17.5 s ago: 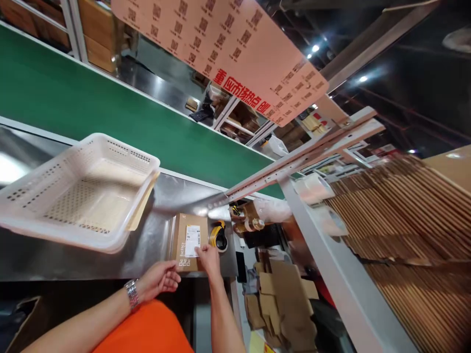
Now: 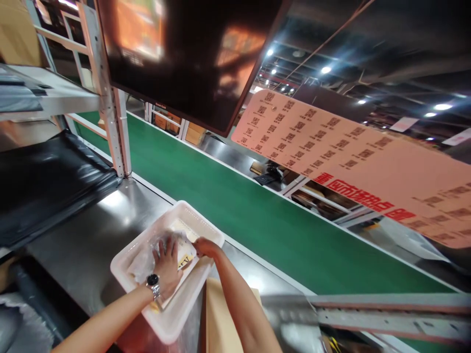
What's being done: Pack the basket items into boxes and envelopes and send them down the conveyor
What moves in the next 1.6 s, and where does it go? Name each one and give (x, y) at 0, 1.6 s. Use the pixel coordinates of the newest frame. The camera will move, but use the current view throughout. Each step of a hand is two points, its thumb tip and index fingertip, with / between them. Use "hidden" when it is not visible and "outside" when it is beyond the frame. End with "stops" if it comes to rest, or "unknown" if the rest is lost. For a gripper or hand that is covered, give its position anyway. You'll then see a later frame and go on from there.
tan padded envelope: (230, 322) (233, 341)
left hand: (178, 271)/(178, 242) outside

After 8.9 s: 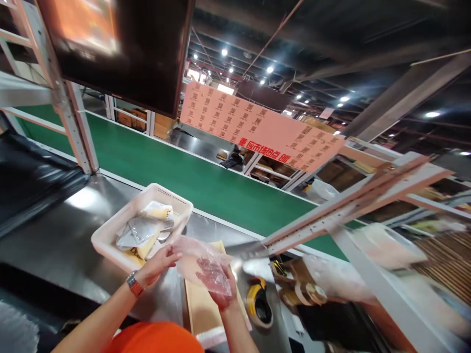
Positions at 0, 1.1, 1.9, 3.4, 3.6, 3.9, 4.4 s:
clear bubble wrap pouch: (202, 265) (131, 324) (152, 305) (174, 293) stops
small round white jar: hidden hidden (165, 228) hidden hidden hidden (170, 248)

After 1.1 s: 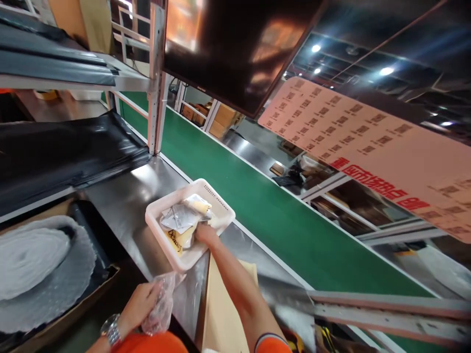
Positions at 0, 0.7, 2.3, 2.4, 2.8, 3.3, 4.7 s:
clear bubble wrap pouch: (160, 303) (181, 297) (200, 295) (198, 295) (199, 297) (199, 297) (214, 300)
small round white jar: hidden (206, 228) hidden hidden hidden (208, 250) hidden
left hand: (165, 281)/(156, 301) (192, 283)/(179, 296) (199, 251)/(203, 251) (187, 246)/(194, 243) unknown

